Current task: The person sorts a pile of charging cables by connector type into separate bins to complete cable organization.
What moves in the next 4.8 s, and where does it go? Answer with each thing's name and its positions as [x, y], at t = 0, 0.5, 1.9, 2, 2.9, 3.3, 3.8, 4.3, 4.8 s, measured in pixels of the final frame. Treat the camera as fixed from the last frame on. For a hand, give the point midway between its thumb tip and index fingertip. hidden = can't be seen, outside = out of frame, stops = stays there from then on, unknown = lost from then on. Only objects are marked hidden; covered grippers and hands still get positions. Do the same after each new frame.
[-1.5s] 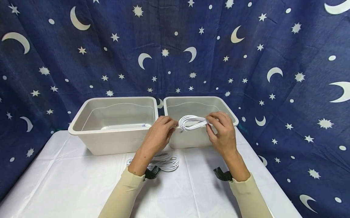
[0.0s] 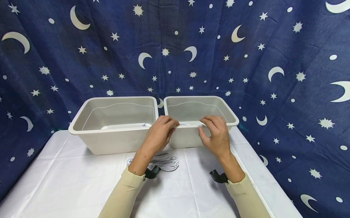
coiled white charging cable: [150, 159] [150, 159] [150, 159] [150, 159] [150, 160] [150, 161] [151, 160] [163, 157] [175, 154]
right hand: [201, 124] [188, 134] [158, 157] [156, 157] [153, 158] [153, 160] [153, 159] [160, 157] [177, 157]

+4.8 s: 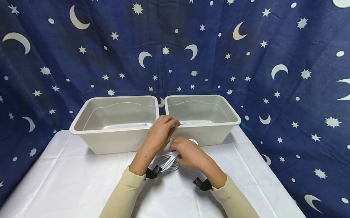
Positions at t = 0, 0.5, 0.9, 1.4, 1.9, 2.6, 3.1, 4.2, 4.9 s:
coiled white charging cable: [176, 154] [186, 150] [194, 139] [199, 125] [201, 120] [192, 123] stops
right hand: [178, 157] [188, 151] [196, 138] [202, 124] [203, 119] [202, 120] [192, 128] [173, 147] [159, 161]

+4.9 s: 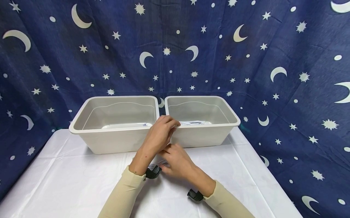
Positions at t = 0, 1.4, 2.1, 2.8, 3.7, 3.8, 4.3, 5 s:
coiled white charging cable: [159, 164] [156, 165] [158, 166] [174, 158] [192, 146] [194, 143] [201, 137] [204, 123]
right hand: [159, 161] [156, 172] [163, 170] [174, 162] [189, 150] [191, 148] [199, 140] [203, 125]

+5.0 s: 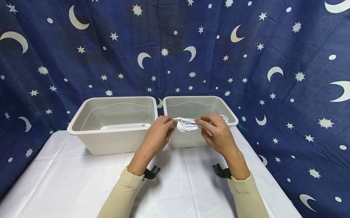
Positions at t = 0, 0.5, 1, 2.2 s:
coiled white charging cable: [202, 123] [202, 122] [192, 122] [192, 122]

